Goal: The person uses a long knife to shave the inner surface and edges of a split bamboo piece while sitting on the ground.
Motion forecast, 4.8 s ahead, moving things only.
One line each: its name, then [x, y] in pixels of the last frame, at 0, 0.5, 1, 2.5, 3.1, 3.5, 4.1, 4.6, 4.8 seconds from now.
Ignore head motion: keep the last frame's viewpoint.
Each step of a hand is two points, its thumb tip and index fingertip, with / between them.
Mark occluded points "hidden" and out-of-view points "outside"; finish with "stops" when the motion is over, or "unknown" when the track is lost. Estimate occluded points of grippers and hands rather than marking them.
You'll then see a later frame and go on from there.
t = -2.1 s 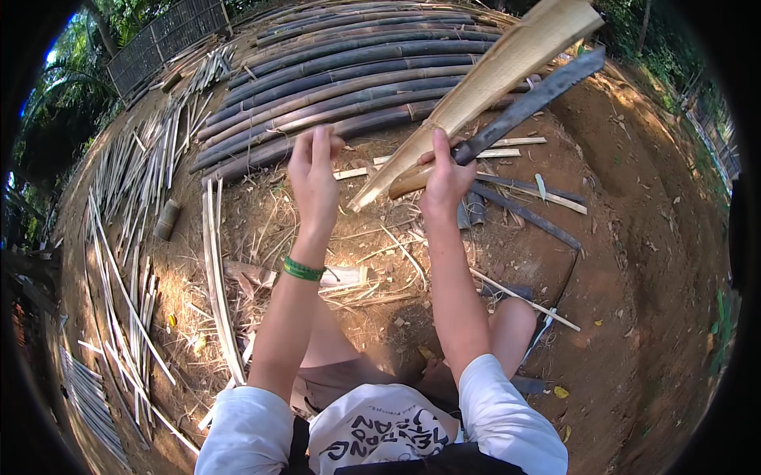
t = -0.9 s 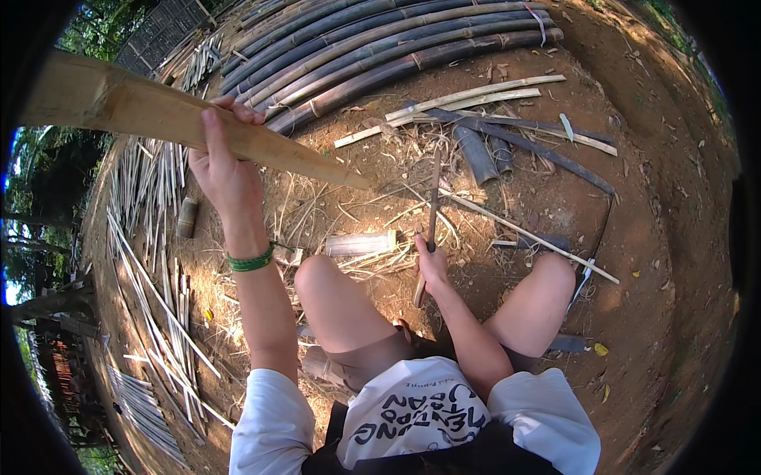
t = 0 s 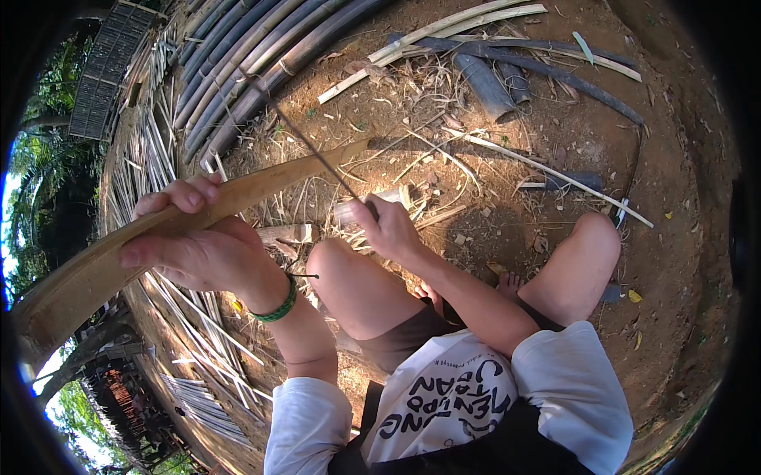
long knife with wooden handle: [316, 154] [379, 168] [369, 165] [376, 170] [401, 182] [361, 166] [317, 146] [291, 163] [337, 158]
wide split bamboo strip: [202, 208] [224, 188] [233, 210] [204, 160] [195, 161] [176, 132] [210, 131] [208, 148] [210, 152]
left hand: [123, 276]/[159, 196] [117, 263]/[165, 210] [130, 292]/[169, 251] [96, 198]/[135, 153] [97, 194]/[137, 147] [95, 144]/[126, 102] [107, 120]/[114, 126] [97, 150]/[112, 153] [100, 156]/[113, 155]
right hand: [353, 204]/[370, 224] [393, 191]/[404, 218] [385, 190]/[400, 215] [388, 192]/[394, 216] [404, 193]/[414, 216] [388, 206]/[399, 230] [356, 207]/[368, 224] [344, 222]/[367, 237] [370, 208]/[388, 228]

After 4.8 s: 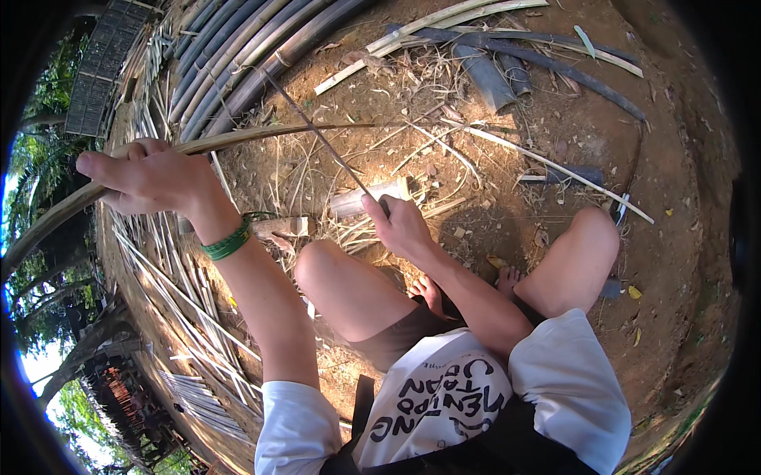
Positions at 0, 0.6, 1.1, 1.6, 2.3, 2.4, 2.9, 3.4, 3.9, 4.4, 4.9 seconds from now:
long knife with wooden handle: [331, 150] [301, 158] [318, 156] [358, 161] [396, 162] [387, 163] [342, 137] [371, 144] [379, 159] [419, 161] [431, 179]
wide split bamboo strip: [196, 146] [207, 157] [205, 168] [203, 167] [204, 153] [201, 159] [227, 113] [224, 95] [217, 93] [201, 64] [153, 106]
left hand: [83, 154]/[99, 154] [83, 206]/[131, 179] [93, 235]/[127, 188] [92, 230]/[125, 191] [91, 202]/[126, 173] [90, 203]/[124, 179] [85, 113]/[97, 115] [87, 82]/[95, 102] [87, 64]/[103, 86] [120, 19]/[133, 53] unknown
right hand: [365, 201]/[384, 220] [361, 212]/[380, 225] [363, 208]/[386, 228] [383, 192]/[396, 211] [404, 177]/[415, 207] [401, 182]/[413, 210] [378, 185]/[386, 209] [387, 176]/[394, 204] [394, 183]/[403, 206] [427, 174]/[423, 200] [428, 208]/[439, 221]

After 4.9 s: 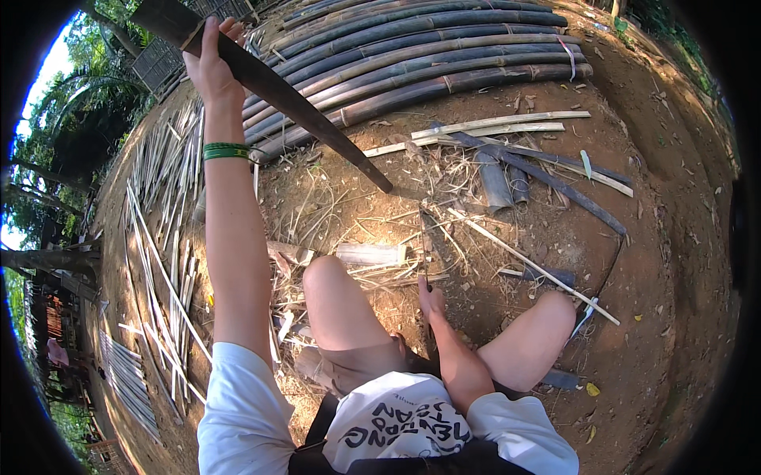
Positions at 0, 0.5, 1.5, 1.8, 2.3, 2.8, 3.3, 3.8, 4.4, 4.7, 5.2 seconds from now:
long knife with wooden handle: [429, 255] [383, 200] [393, 215] [403, 221] [399, 224] [369, 207] [394, 220] [367, 218] [398, 214] [429, 219] [422, 113]
wide split bamboo strip: [279, 95] [269, 110] [274, 199] [280, 198] [281, 199] [277, 198] [272, 196] [280, 197] [286, 195] [266, 160] [300, 96]
left hand: [211, 25]/[212, 28] [167, 27]/[187, 21] [99, 135]/[116, 117] [102, 134]/[115, 121] [104, 129]/[120, 123] [98, 120]/[124, 118] [103, 109]/[131, 113] [112, 105]/[142, 120] [123, 111]/[132, 100] [138, 94]/[166, 70] [243, 51]/outside
right hand: [420, 277]/[425, 294] [389, 241]/[389, 264] [396, 252]/[398, 276] [406, 251]/[404, 276] [399, 256]/[399, 280] [386, 262]/[390, 281] [393, 264]/[392, 284] [387, 273]/[390, 290] [412, 262]/[412, 285] [431, 248]/[426, 271] [383, 189]/[396, 169]

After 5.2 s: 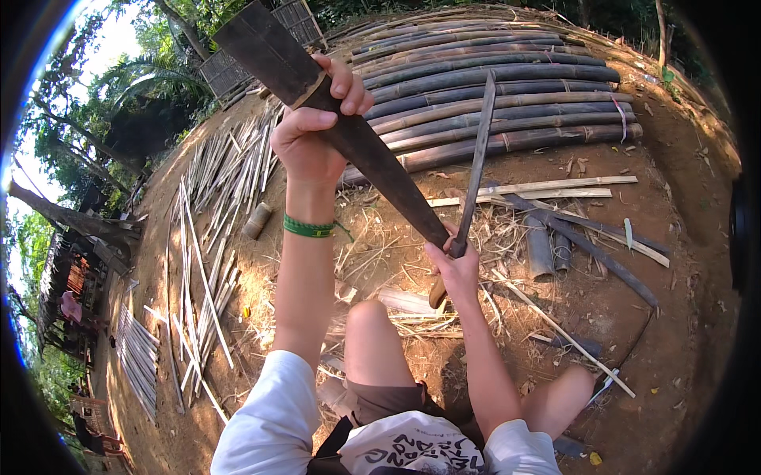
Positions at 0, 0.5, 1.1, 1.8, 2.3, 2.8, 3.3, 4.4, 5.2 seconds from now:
long knife with wooden handle: [474, 178] [513, 203] [524, 193] [533, 206] [540, 216] [541, 228] [572, 228] [603, 308] [602, 307]
wide split bamboo strip: [363, 145] [306, 184] [254, 272] [267, 280] [287, 286] [288, 242] stops
dark split bamboo strip: [589, 247] [589, 247] [589, 247] [589, 247] [589, 247] [589, 247] [589, 247] [602, 239] [604, 259]
narrow split bamboo strip: [301, 282] [301, 282] [301, 282] [301, 282] [301, 282] [313, 282] [303, 277] [319, 245] [319, 245]
left hand: [322, 114]/[323, 57] [157, 171]/[169, 174] [205, 329]/[217, 320] [253, 368]/[255, 359] [293, 349]/[304, 353] [338, 349]/[311, 339] [308, 355]/[288, 340] [551, 261]/[557, 237] [547, 252]/[549, 241]
right hand: [429, 248]/[444, 229] [483, 243]/[492, 238] [511, 227]/[514, 234] [527, 236]/[530, 245] [537, 244]/[543, 255] [536, 252]/[540, 264] [552, 263]/[557, 262] [614, 293]/[606, 295] [611, 293]/[606, 296]

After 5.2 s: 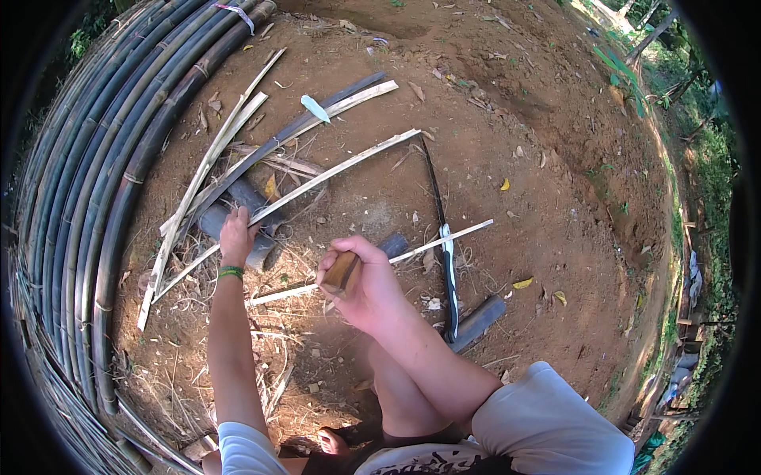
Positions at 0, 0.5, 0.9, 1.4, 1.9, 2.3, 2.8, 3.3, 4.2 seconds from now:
long knife with wooden handle: [345, 268] [310, 277] [257, 268] [139, 339] [137, 333] [144, 359] hidden hidden hidden
dark split bamboo strip: [297, 192] hidden hidden hidden hidden hidden hidden hidden outside
left hand: [255, 228]/[244, 220] [147, 266]/[143, 260] [124, 334]/[122, 325] [155, 371]/[136, 351] unknown
right hand: [337, 241]/[336, 248] [305, 253]/[307, 255] [233, 314]/[247, 295] [163, 381]/[154, 357] [155, 379]/[156, 361] [179, 406]/[175, 386] outside unknown

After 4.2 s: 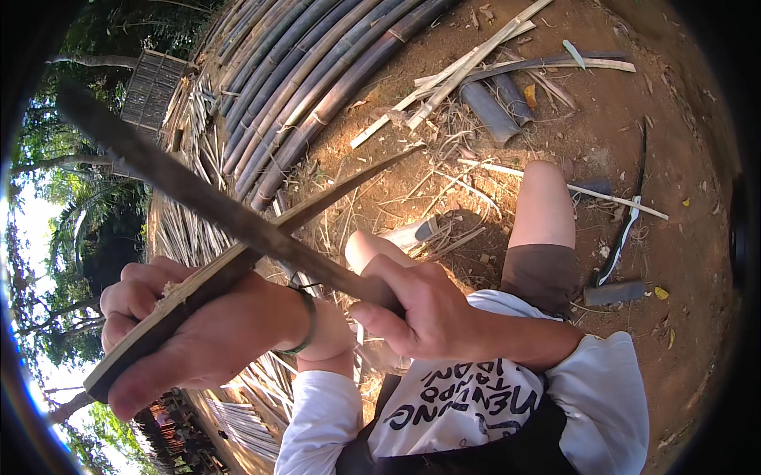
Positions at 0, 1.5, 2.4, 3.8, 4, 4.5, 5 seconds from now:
long knife with wooden handle: [250, 226] [372, 163] [428, 205] [361, 193] [383, 197] [357, 191] [419, 191]
dark split bamboo strip: [256, 247] [246, 204] [235, 191] [225, 217] [225, 215] [234, 210] [239, 194]
left hand: [116, 385]/[130, 307] [84, 326]/[112, 246] [71, 253]/[73, 230] [65, 267]/[90, 252] [72, 277]/[92, 253] [67, 258]/[84, 229] [66, 248]/[78, 223]
right hand: [364, 282]/[385, 279] [406, 191]/[420, 211] [426, 210]/[436, 233] [402, 230]/[415, 241] [401, 223]/[417, 242] [400, 219]/[419, 236] [425, 205]/[437, 227]

